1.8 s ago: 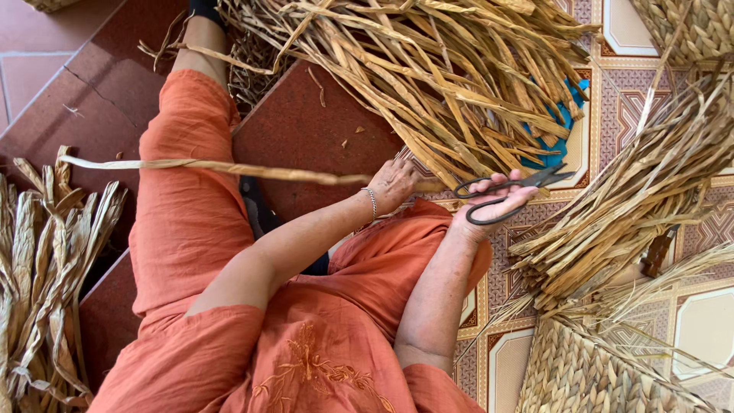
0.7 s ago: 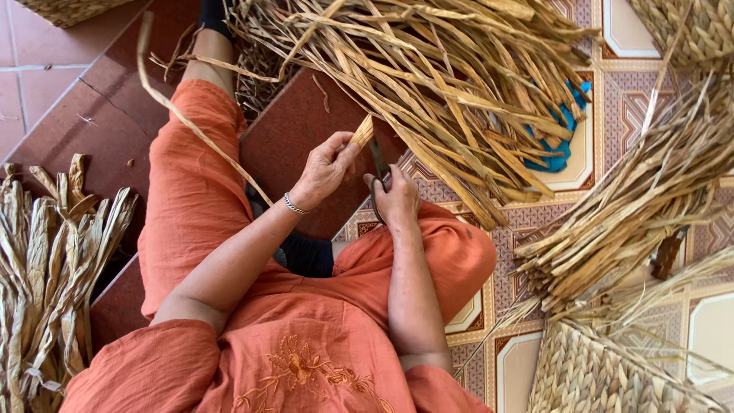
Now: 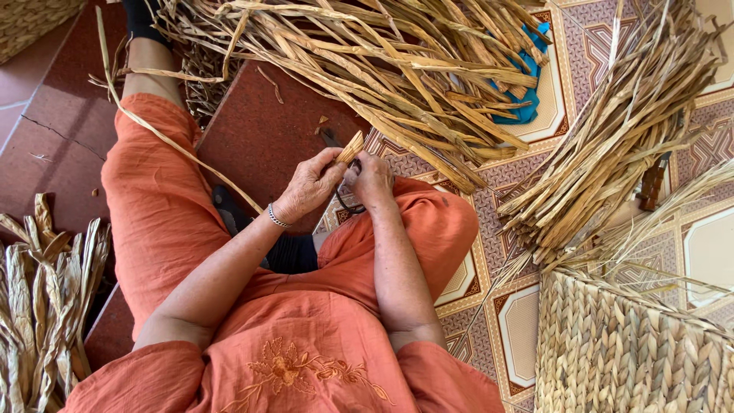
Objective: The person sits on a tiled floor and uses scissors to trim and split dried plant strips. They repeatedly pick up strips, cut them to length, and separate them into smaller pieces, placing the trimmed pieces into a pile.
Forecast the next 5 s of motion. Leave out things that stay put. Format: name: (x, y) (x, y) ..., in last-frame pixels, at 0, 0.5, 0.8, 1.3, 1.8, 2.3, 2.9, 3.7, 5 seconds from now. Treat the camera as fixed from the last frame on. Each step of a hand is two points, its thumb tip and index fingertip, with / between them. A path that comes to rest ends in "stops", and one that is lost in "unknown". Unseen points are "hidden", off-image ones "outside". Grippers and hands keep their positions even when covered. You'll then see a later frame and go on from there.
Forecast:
black metal scissors: (342, 164) (419, 154) (427, 141) (404, 148) (377, 148) (359, 160) (512, 173) (382, 160) (322, 164)
thin tan dried plant strip: hidden hidden hidden (284, 120) (227, 187) (184, 182) (246, 177) (167, 251) (83, 258)
left hand: (343, 167)/(345, 155) (360, 198)/(364, 185) (358, 138)/(365, 117) (332, 153)/(337, 147) (327, 168)/(335, 149) (352, 139)/(359, 138) (293, 163)/(297, 160) (256, 184)/(261, 148) (173, 152)/(127, 118)
right hand: (348, 173)/(352, 157) (409, 137)/(421, 130) (442, 133)/(425, 123) (398, 134)/(401, 131) (360, 147)/(398, 116) (343, 160)/(389, 113) (497, 157)/(521, 151) (359, 156)/(372, 138) (314, 176)/(320, 155)

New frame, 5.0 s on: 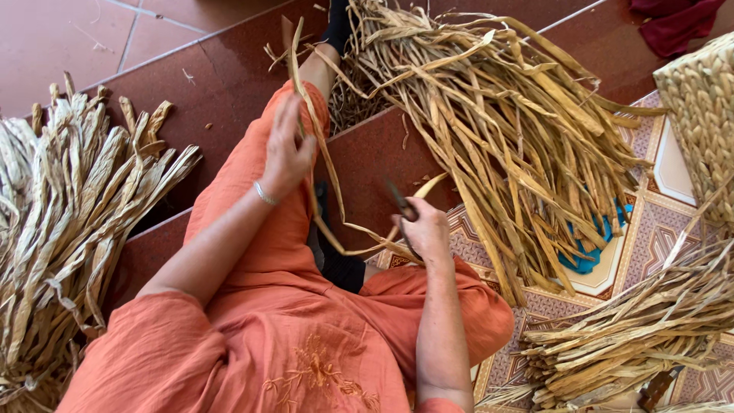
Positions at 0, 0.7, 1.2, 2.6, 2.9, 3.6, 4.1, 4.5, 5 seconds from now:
black metal scissors: (405, 211) (420, 237) (435, 232) (430, 205) (424, 207) (421, 200) (418, 197) (418, 198) (424, 207)
thin tan dried plant strip: (314, 206) (331, 162) stops
wide-ended golden dried plant strip: hidden hidden (461, 56) (461, 110) (451, 119) (371, 119) (336, 151) (306, 188) (319, 219)
left hand: (308, 137)/(297, 96) (291, 87)/(280, 46) (387, 72)/(374, 66) (393, 172)/(393, 167) (337, 123)/(345, 131) (242, 104)/(235, 77) (391, 137)/(386, 121) (358, 186)/(354, 191) (361, 213)/(357, 219)
right hand: (394, 217)/(407, 203) (408, 231)/(425, 226) (421, 219)/(425, 217) (423, 196)/(423, 189) (419, 194)/(416, 193) (410, 215)/(430, 193) (413, 214)/(423, 190) (414, 198)/(422, 186) (496, 221)/(489, 207)

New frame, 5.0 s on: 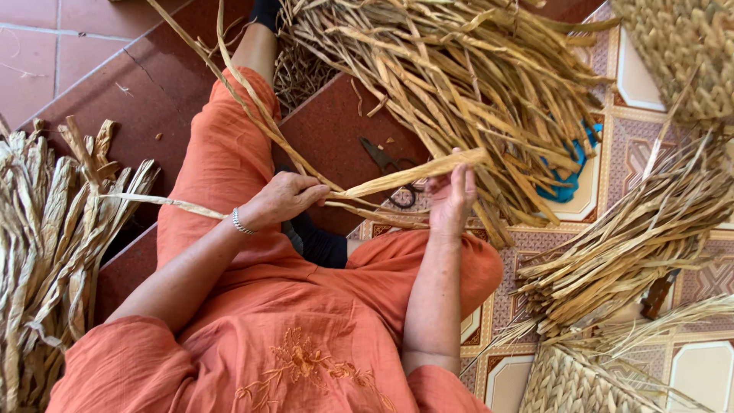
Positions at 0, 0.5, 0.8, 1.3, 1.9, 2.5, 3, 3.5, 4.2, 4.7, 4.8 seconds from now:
black metal scissors: (390, 169) (390, 169) (390, 169) (390, 169) (387, 168) (398, 165) (391, 175) (389, 179) (396, 173) (405, 169) (400, 148)
wide-ended golden dried plant strip: (287, 203) (316, 197) (327, 183) (305, 164) (276, 163) (274, 169) (275, 170) (278, 170) (276, 175) (294, 173) (301, 166)
left hand: (327, 188)/(325, 196) (314, 203)/(311, 203) (275, 186)/(274, 186) (315, 131)/(325, 109) (379, 136)/(379, 133) (374, 129)/(378, 123) (380, 138)/(381, 132) (383, 141)/(384, 144) (384, 150)/(384, 153) (405, 162)/(413, 146) (404, 179)/(416, 163)
right hand: (463, 166)/(455, 154) (517, 186)/(509, 184) (527, 190)/(518, 189) (443, 172)/(450, 168) (396, 186)/(407, 165) (392, 171)/(409, 154) (379, 179)/(397, 149) (377, 178)/(396, 156) (387, 173)/(398, 153) (401, 174)/(408, 157) (402, 166)/(408, 153)

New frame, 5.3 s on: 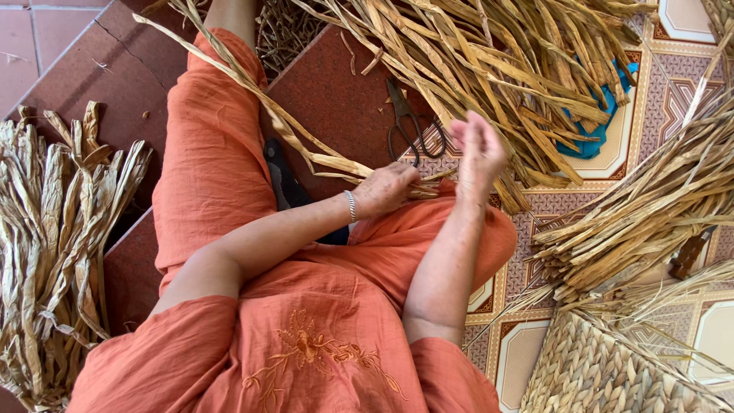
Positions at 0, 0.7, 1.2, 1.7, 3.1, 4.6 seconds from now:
long pale dried plant strip: (292, 128) (304, 106) (305, 99) (308, 90) (313, 153) (308, 164)
thin tan dried plant strip: (284, 128) (281, 119) (282, 109) (289, 102) (314, 152) (303, 157)
wide-ended golden dried plant strip: (292, 140) (290, 129) (296, 124) (303, 122) (335, 152) (323, 164)
left hand: (408, 187)/(414, 179) (413, 154)/(422, 135) (428, 148)/(433, 133) (440, 128)/(442, 118) (397, 165)/(382, 162) (362, 169)/(361, 162)
right hand: (474, 123)/(470, 116) (500, 136)/(496, 131) (452, 132)/(454, 116) (465, 134)/(446, 121) (571, 164)/(560, 161) (542, 139)/(536, 141)

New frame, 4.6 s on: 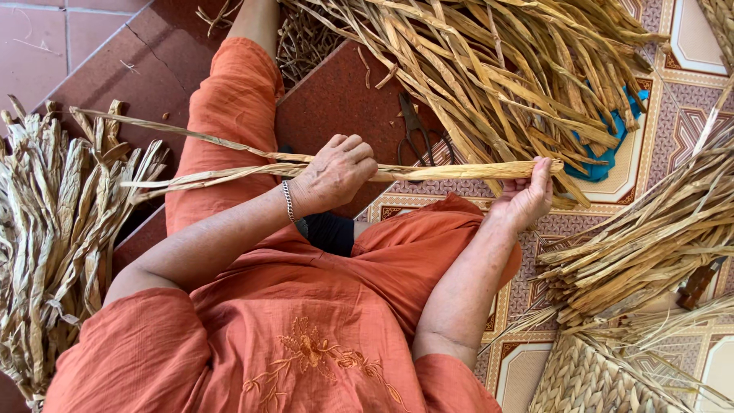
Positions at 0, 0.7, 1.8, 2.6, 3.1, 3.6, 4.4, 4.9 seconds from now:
long pale dried plant strip: (321, 168) (328, 166) (329, 169) (322, 149) (347, 143) (360, 146) (331, 132) (668, 166)
thin tan dried plant strip: (315, 163) (317, 157) (323, 159) (315, 136) (347, 143) (360, 146) (331, 132) (668, 166)
wide-ended golden dried plant strip: (333, 172) (340, 172) (340, 176) (335, 164) (358, 146) (366, 147) (336, 134) (676, 170)
left hand: (371, 179)/(370, 171) (370, 182)/(368, 168) (328, 180)/(325, 178) (291, 170)/(291, 154) (316, 143)/(311, 128) (257, 133)/(259, 131) (183, 103)/(169, 107) (321, 95)/(332, 62)
right hand: (550, 159)/(544, 161) (545, 156)/(540, 158) (549, 160)/(543, 162) (547, 156)/(542, 158) (575, 181)/(562, 178) (592, 193)/(580, 194) (577, 176)/(571, 179) outside

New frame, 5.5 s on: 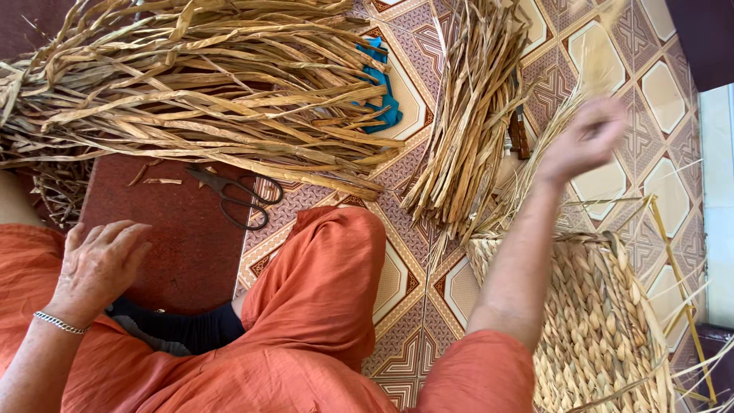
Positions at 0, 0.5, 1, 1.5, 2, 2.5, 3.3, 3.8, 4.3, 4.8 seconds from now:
black metal scissors: (233, 192) (233, 192) (233, 192) (233, 192) (233, 192) (233, 192) (230, 185) (227, 207) (210, 237) (213, 243)
long pale dried plant strip: (596, 63) (474, 111) hidden hidden hidden hidden hidden hidden hidden hidden
thin tan dried plant strip: (596, 63) (474, 111) hidden hidden hidden hidden hidden hidden hidden hidden
wide-ended golden dried plant strip: (596, 63) (474, 111) hidden hidden hidden hidden hidden hidden hidden hidden
narrow brown dried plant strip: hidden hidden hidden (213, 152) (120, 221) (122, 249) (111, 240) (109, 244) (114, 248) (115, 249)
left hand: (146, 246)/(145, 227) (149, 255)/(149, 242) (161, 253)/(161, 243) (165, 250)/(165, 242) (189, 233)/(176, 220) (232, 223)/(236, 219) (166, 222)/(174, 218) (161, 221)/(166, 217) (172, 219)/(182, 216) (179, 220)/(188, 221)
right hand: (594, 109)/(589, 108) (456, 187)/(459, 182) (439, 202)/(438, 186) (312, 157)/(314, 145) (242, 207)/(241, 209) (215, 286)/(209, 283) (244, 199)/(233, 181) (237, 220)/(237, 195) (199, 251)/(208, 218) (202, 251)/(209, 223)

